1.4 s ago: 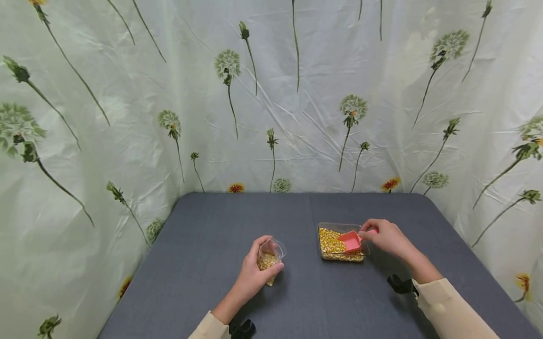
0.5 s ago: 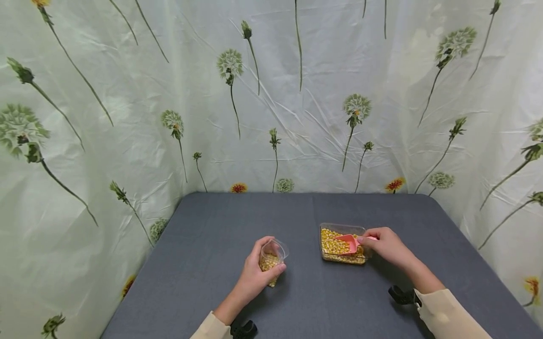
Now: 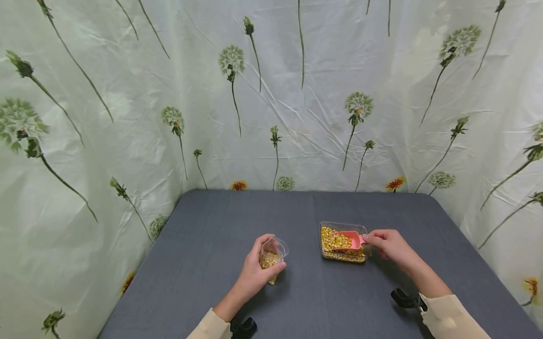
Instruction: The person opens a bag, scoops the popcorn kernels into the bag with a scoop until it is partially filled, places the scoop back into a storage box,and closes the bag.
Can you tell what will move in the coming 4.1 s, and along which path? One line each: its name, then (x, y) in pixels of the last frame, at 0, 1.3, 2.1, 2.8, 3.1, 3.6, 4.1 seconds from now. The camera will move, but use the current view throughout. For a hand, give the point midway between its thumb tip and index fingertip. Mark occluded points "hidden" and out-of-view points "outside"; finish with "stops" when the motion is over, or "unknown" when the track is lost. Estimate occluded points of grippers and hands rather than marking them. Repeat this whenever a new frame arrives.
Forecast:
pink plastic scoop: (352, 241) (352, 234) (338, 230) (321, 226) (315, 226) (306, 229) (299, 236)
right hand: (364, 243) (368, 238) (353, 233) (335, 228) (329, 228) (321, 230) (314, 236)

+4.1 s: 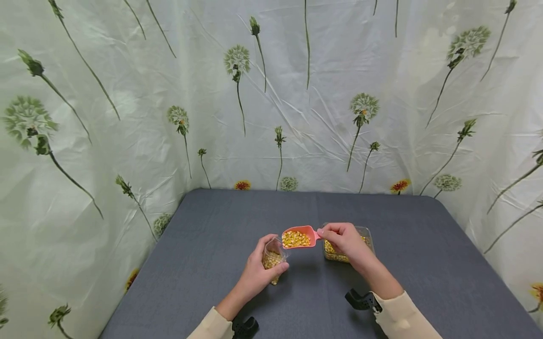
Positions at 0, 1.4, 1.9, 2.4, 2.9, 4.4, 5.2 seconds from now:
pink plastic scoop: (303, 236) (292, 245) (291, 245) (290, 244) (289, 245) (312, 239) (342, 238)
right hand: (317, 237) (304, 243) (302, 243) (301, 243) (299, 244) (323, 241) (351, 239)

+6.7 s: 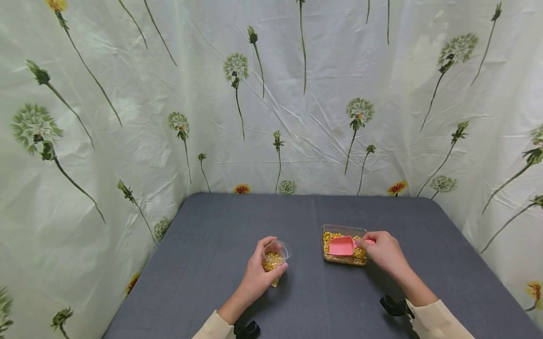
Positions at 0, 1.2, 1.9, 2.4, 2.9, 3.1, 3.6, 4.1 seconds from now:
pink plastic scoop: (345, 246) (350, 247) (353, 240) (354, 238) (354, 237) (353, 235) (346, 234) (335, 232)
right hand: (357, 247) (358, 249) (366, 246) (369, 244) (370, 242) (369, 240) (360, 237) (349, 235)

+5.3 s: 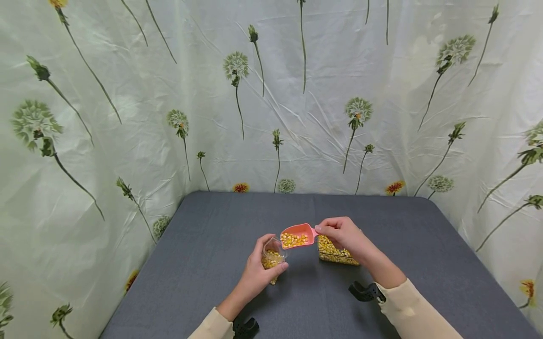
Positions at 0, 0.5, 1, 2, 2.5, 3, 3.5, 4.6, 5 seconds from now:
pink plastic scoop: (302, 235) (286, 243) (281, 244) (306, 236) (336, 227) (337, 241) (342, 235) stops
right hand: (314, 233) (300, 239) (296, 241) (318, 234) (348, 227) (349, 243) (355, 237) (321, 235) (298, 242)

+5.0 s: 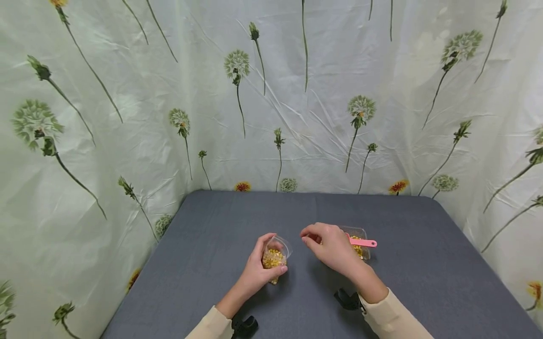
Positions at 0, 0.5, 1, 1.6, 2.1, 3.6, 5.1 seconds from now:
small clear zip bag of kernels: (275, 258) (275, 262) (271, 260) (271, 262) (274, 262) (287, 261) (287, 264)
left hand: (278, 252) (270, 244) (266, 242) (268, 245) (267, 247) (272, 251) (276, 256)
right hand: (299, 242) (278, 262) (272, 269) (273, 270) (280, 264) (298, 251) (296, 259)

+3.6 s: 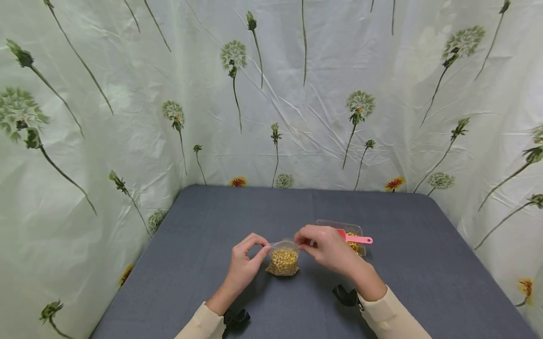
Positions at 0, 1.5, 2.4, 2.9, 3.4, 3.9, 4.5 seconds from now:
left hand: (268, 249) (272, 254) (277, 257) (276, 257) (279, 261) (279, 259) (271, 256)
right hand: (294, 249) (292, 257) (288, 257) (286, 258) (283, 261) (281, 260) (293, 254)

